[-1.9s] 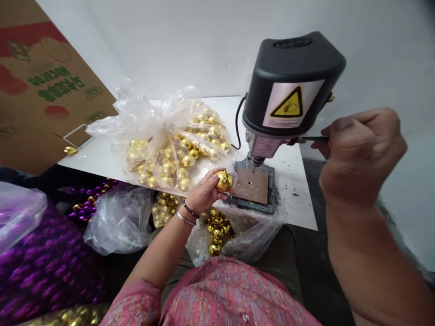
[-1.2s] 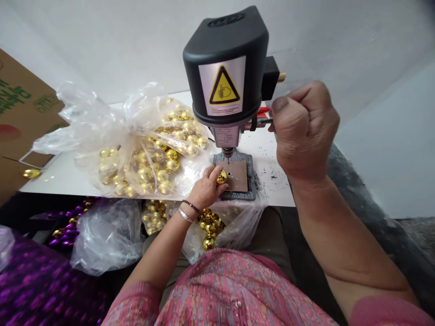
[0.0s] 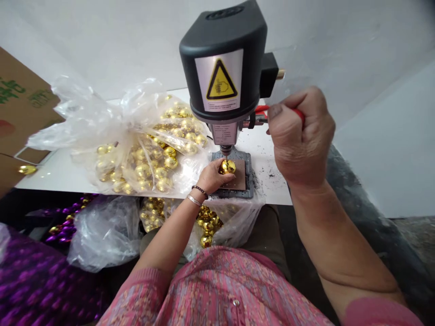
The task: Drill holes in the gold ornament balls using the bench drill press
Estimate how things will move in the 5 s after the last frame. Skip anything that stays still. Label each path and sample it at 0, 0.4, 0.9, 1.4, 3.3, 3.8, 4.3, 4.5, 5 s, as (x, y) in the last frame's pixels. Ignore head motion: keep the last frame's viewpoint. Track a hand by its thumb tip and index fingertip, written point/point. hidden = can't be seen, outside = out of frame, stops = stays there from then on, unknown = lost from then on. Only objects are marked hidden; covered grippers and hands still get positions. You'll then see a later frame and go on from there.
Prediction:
gold ornament ball: (228, 168) (229, 167) (231, 168) (230, 168) (257, 181) stops
drill press lever with red knob: (282, 116) (268, 148) (262, 149) (274, 118) (262, 126) (256, 135) (267, 129) (267, 119) (270, 115)
left hand: (234, 176)/(231, 166) (234, 176)/(230, 168) (233, 176)/(230, 166) (226, 182)/(223, 175) unknown
right hand: (272, 109)/(277, 122) (262, 154)/(261, 154) (257, 162)/(258, 159) (281, 96)/(282, 111) (254, 117)/(247, 119) (254, 116)/(246, 116) (257, 113)/(252, 119) (258, 105)/(255, 114) (261, 96)/(258, 113)

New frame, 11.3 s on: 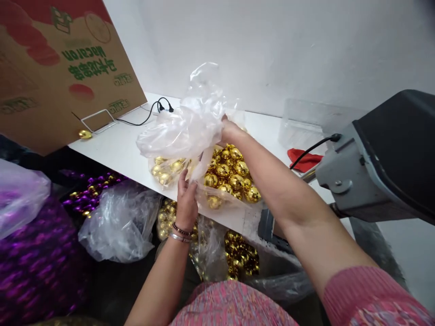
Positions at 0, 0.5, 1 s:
tied clear plastic bag of gold balls: (204, 149) (213, 153) (210, 154)
left hand: (193, 180)/(186, 167) (203, 187)/(204, 175) (196, 156)/(193, 143)

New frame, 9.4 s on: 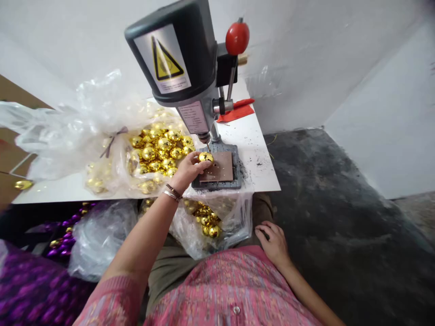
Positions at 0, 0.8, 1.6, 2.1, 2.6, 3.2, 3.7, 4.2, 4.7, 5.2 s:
gold ornament ball: (205, 159) (213, 160) (214, 159) (213, 160) (214, 161) (213, 161) (214, 161) (216, 161) (216, 162) (212, 163)
left hand: (214, 161)/(206, 156) (217, 168)/(210, 153) (216, 166)/(215, 153) (218, 166)/(214, 152) (217, 168)/(215, 150) (216, 168)/(216, 155) (217, 168)/(215, 153) (219, 168)/(215, 153) stops
right hand: (256, 229)/(260, 222) (259, 227)/(262, 221) (207, 158)/(213, 153) (214, 157)/(219, 152) (208, 151)/(214, 147) (212, 153)/(218, 154) (212, 152)/(218, 151) (257, 152)/(268, 137) (210, 152)/(211, 148) (211, 152)/(217, 154)

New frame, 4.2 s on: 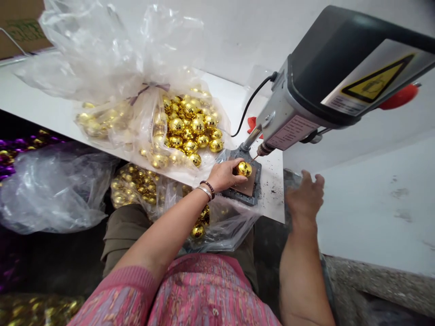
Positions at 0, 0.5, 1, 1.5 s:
right hand: (283, 180)/(295, 171) (251, 161)/(248, 156) (251, 161)/(252, 164) (241, 171)/(248, 164)

